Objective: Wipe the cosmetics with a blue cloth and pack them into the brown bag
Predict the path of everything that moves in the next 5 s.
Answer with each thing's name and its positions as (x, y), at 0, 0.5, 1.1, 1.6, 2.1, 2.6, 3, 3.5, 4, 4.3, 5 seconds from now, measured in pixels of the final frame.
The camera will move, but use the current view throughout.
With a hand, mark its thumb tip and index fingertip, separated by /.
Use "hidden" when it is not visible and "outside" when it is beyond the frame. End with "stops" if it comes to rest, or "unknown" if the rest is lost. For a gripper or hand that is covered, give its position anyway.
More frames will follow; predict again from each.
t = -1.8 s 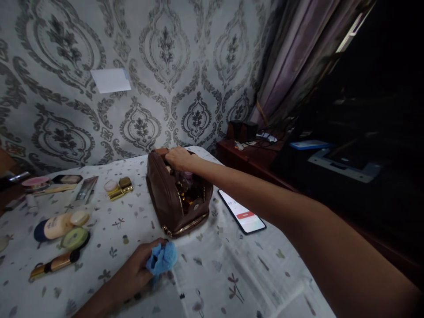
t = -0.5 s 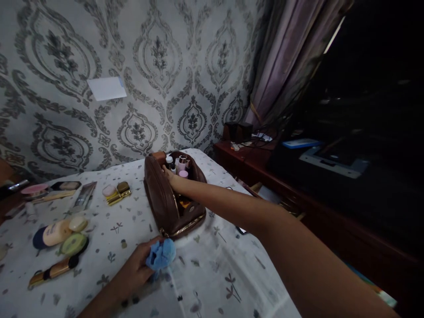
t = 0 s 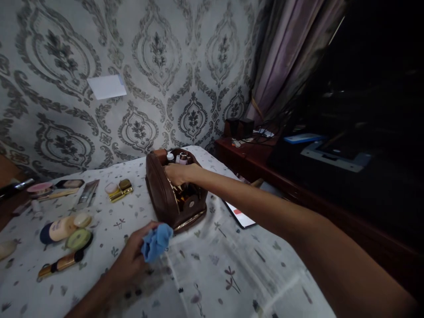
blue cloth: (156, 242) (164, 227) (163, 231) (169, 234) (126, 204) (126, 206) (122, 202) (121, 187) (108, 197) (105, 201) (116, 222)
small jar with yellow lid: (113, 191) (113, 191) (113, 191) (113, 191) (113, 191) (113, 191) (112, 196) (110, 204) (109, 211) (112, 223) (128, 238)
left hand: (161, 242)/(166, 233) (166, 222)/(177, 205) (160, 227)/(171, 212) (164, 228)/(175, 217) (116, 214)/(125, 198) (117, 215)/(125, 200) (116, 210)/(122, 196) (113, 195)/(120, 184) (107, 203)/(107, 201) (108, 208)/(106, 209) (123, 225)/(123, 215)

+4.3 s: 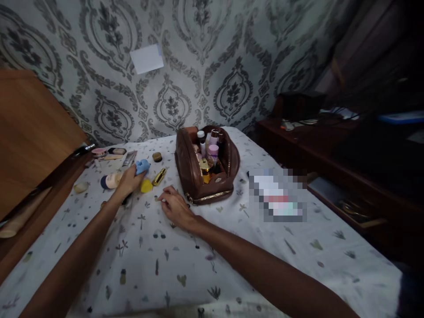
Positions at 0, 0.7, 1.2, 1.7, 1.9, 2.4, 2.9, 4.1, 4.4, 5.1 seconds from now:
blue cloth: (141, 167) (149, 183) (155, 191) (155, 195) (155, 192) (155, 196) (153, 193) (151, 196) (152, 200) (147, 204)
small jar with yellow lid: (146, 185) (157, 198) (159, 201) (164, 202) (163, 199) (163, 203) (162, 199) (158, 191) (160, 189) (159, 196)
left hand: (144, 173)/(142, 173) (154, 187)/(154, 180) (154, 190)/(162, 185) (159, 197)/(161, 188) (158, 193)/(159, 185) (160, 193)/(161, 189) (157, 191)/(157, 186) (154, 188)/(160, 183) (157, 199)/(164, 190) (153, 198)/(159, 190)
right hand: (163, 203)/(155, 202) (155, 206)/(158, 194) (158, 207)/(161, 196) (162, 204)/(160, 193) (162, 204)/(161, 187) (164, 206)/(162, 198) (160, 206)/(161, 195) (156, 194)/(159, 188) (157, 194)/(163, 186) (159, 203)/(155, 188)

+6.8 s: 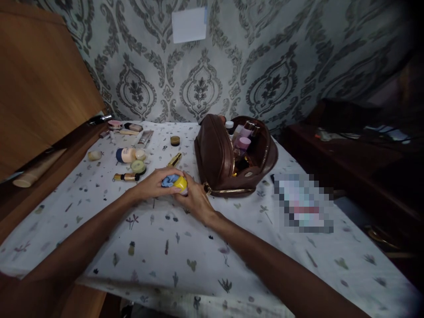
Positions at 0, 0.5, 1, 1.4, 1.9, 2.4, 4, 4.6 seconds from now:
blue cloth: (170, 181) (167, 176) (165, 174) (165, 175) (176, 165) (222, 155) (222, 161) (220, 161)
small jar with yellow lid: (181, 185) (181, 182) (178, 179) (176, 182) (195, 177) (292, 142) hidden hidden
left hand: (182, 190)/(184, 178) (179, 183)/(177, 177) (175, 180)/(179, 171) (175, 183)/(180, 171) (191, 165)/(192, 161) (231, 159)/(235, 154) (228, 164)/(236, 157) (224, 164)/(234, 157)
right hand: (175, 192)/(177, 173) (173, 189)/(184, 177) (176, 179)/(178, 183) (176, 179)/(178, 183) (194, 183)/(191, 174) (285, 150)/(288, 136) (228, 159)/(221, 159) (228, 160)/(224, 162)

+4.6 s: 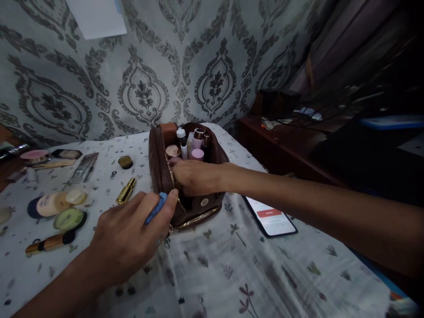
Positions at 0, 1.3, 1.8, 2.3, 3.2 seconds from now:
blue cloth: (156, 208) (158, 207) (148, 238) (140, 250) (131, 234)
left hand: (164, 209)/(175, 194) (163, 210)/(176, 193) (152, 249)/(162, 230) (144, 253)/(149, 236) (134, 234)/(140, 223)
right hand: (178, 186)/(175, 187) (190, 192)/(188, 197) (178, 185)/(175, 188) (177, 184)/(161, 193) (179, 198)/(186, 210)

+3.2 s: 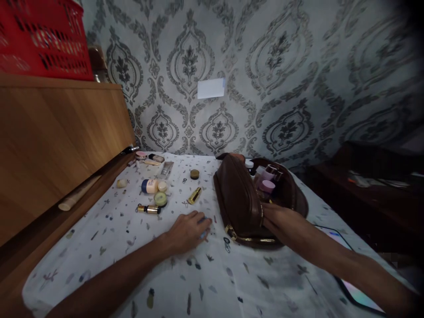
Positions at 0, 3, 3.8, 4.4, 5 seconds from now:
blue cloth: (203, 228) hidden (170, 174) hidden hidden
foundation bottle with black cap: (156, 157) hidden (172, 172) (181, 182) (192, 195)
right hand: (258, 213)/(261, 226) (194, 243)/(186, 241) (193, 244)/(185, 242) (193, 245)/(185, 241) (196, 241)/(188, 237)

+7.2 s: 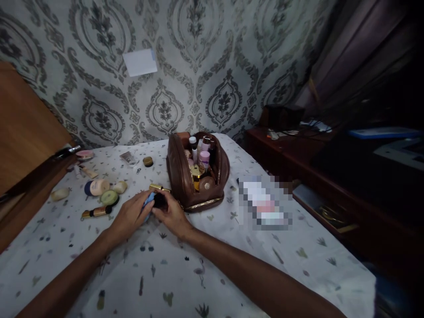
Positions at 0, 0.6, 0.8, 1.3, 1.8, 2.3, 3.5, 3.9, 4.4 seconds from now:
blue cloth: (148, 201) (136, 210) (131, 213) (137, 211) (133, 219) (133, 223) (139, 215) (147, 208) (139, 215)
foundation bottle with black cap: (156, 202) (151, 205) (147, 207) (149, 207) (150, 209) (149, 211) (151, 203) (155, 202) (147, 197)
left hand: (153, 202)/(156, 193) (145, 201)/(144, 208) (142, 199)/(143, 203) (144, 203)/(145, 205) (144, 202)/(137, 213) (144, 202)/(133, 215) (144, 194)/(143, 206) (155, 213)/(155, 195) (149, 204)/(148, 203)

